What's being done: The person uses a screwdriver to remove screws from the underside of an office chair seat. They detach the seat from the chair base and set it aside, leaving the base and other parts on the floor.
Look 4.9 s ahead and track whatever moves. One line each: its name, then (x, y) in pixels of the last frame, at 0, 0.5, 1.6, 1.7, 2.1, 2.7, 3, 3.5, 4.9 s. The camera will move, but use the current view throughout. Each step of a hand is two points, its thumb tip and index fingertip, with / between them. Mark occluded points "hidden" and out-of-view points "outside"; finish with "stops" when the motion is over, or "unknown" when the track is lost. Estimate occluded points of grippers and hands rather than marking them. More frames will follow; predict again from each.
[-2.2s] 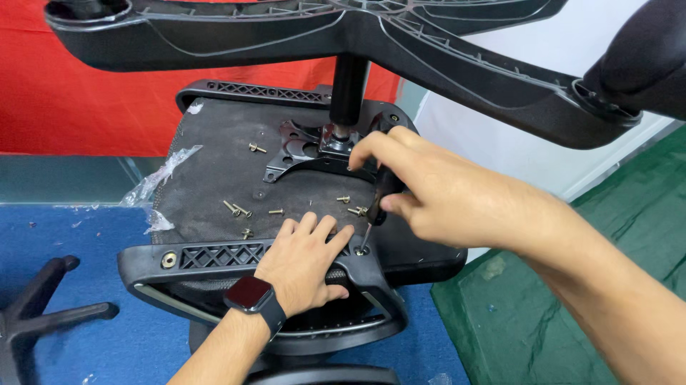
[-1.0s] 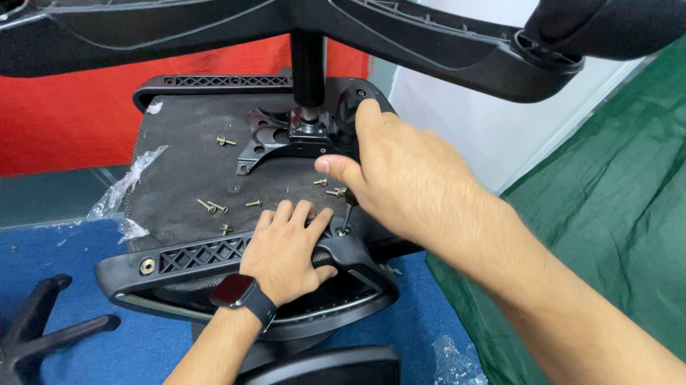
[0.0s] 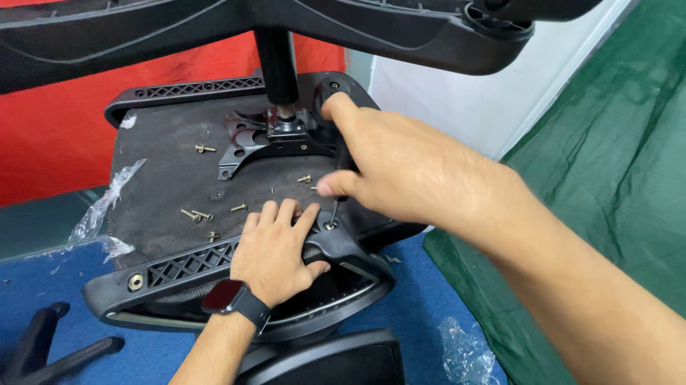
black-handled screwdriver: (344, 171) (336, 187) (351, 181) (346, 175) (347, 168) (341, 177) (342, 187) (344, 174) (349, 172)
left hand: (326, 270)/(316, 202) (325, 270)/(324, 204) (323, 259)/(331, 221) stops
right hand: (316, 183)/(326, 115) (313, 169)/(334, 145) (337, 163)/(349, 157) (328, 186)/(313, 149) (334, 183)/(330, 133) (335, 172)/(342, 166) (330, 161)/(354, 163) (322, 186)/(320, 184) (338, 159)/(352, 129)

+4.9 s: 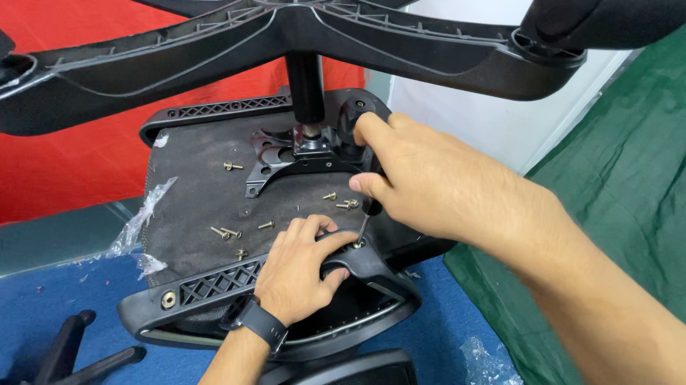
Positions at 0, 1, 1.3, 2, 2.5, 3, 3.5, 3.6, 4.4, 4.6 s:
black-handled screwdriver: (372, 195) (383, 197) (376, 188) (380, 197) (380, 188) (381, 192) (381, 192) (372, 197) (386, 195) (407, 177)
silver screw: (358, 244) (359, 244) (356, 245) (356, 243) (356, 244) (356, 243) (352, 243) (343, 244) (340, 252) (363, 243)
right hand: (362, 182)/(375, 152) (387, 177)/(413, 171) (354, 191)/(361, 140) (375, 218)/(371, 211) (357, 207)/(351, 132) (392, 166)/(416, 161) (375, 177)/(384, 166) (351, 207)/(353, 190) (384, 200)/(375, 187) (404, 162)/(403, 129)

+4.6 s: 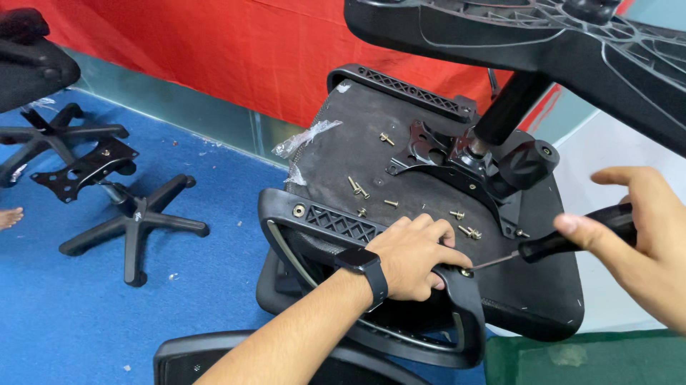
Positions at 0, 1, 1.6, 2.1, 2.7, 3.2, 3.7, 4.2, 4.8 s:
black-handled screwdriver: (557, 243) (540, 232) (520, 234) (521, 229) (516, 240) (527, 240) (525, 237) (531, 238) (538, 243)
left hand: (437, 290)/(467, 270) (431, 286)/(460, 267) (430, 279)/(457, 265) (450, 273)/(452, 265) (455, 273)/(451, 263) (458, 274)/(456, 265) (463, 278)/(461, 266) stops
right hand: (568, 227)/(585, 196) (524, 236)/(570, 161) (516, 236)/(515, 205) (518, 227)/(550, 172) (522, 235)/(528, 219) (504, 211)/(506, 204) (507, 238)/(493, 213) (525, 256)/(518, 227) (524, 256)/(526, 204)

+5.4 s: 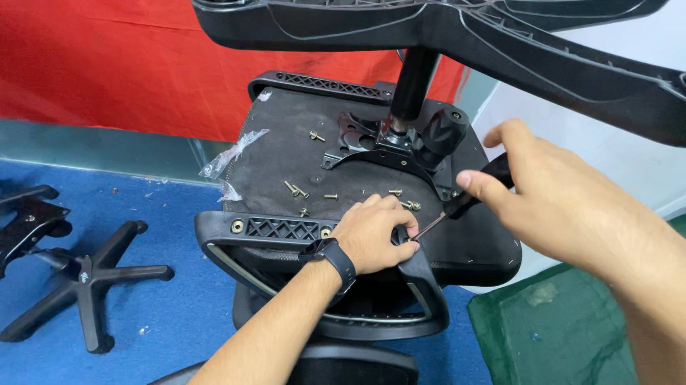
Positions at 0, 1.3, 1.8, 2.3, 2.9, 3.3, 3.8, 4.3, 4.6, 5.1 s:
black-handled screwdriver: (467, 197) (458, 194) (459, 201) (456, 200) (451, 198) stops
right hand: (465, 175)/(495, 150) (462, 181)/(460, 154) (455, 201)/(452, 171) (455, 196)/(454, 187) (447, 192)/(454, 180) (436, 170)/(457, 135) (441, 193)/(445, 190) (431, 173)/(460, 161) (440, 185)/(453, 165) (438, 182)/(456, 166)

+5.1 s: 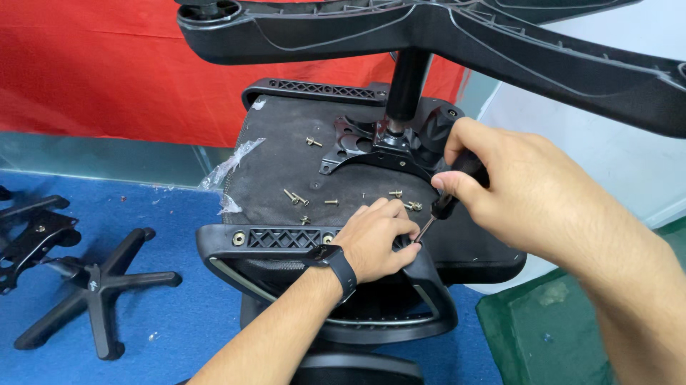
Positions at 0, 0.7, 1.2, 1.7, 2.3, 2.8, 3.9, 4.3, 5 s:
black-handled screwdriver: (449, 198) (452, 201) (452, 203) (449, 206) (439, 204) (436, 203) (443, 208) stops
left hand: (416, 251)/(415, 240) (414, 258)/(415, 245) (408, 261)/(406, 247) stops
right hand: (440, 183)/(458, 167) (440, 183)/(461, 165) (448, 185)/(484, 156) (447, 216)/(449, 189) (430, 186)/(452, 171) (428, 184)/(453, 157) (429, 190)/(457, 173) (442, 208)/(445, 183) (432, 203)/(433, 180)

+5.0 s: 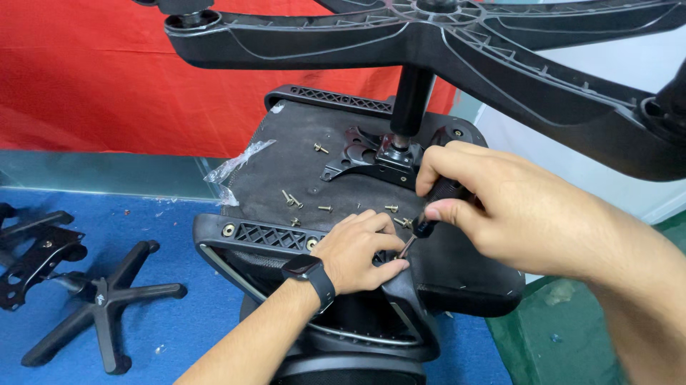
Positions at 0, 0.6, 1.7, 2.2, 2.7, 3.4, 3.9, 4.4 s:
right hand: (419, 212)/(420, 190) (428, 197)/(448, 173) (433, 196)/(464, 173) (436, 217)/(430, 208) (425, 205)/(456, 194) (428, 194)/(471, 178) (420, 200)/(451, 181) (430, 231)/(404, 194)

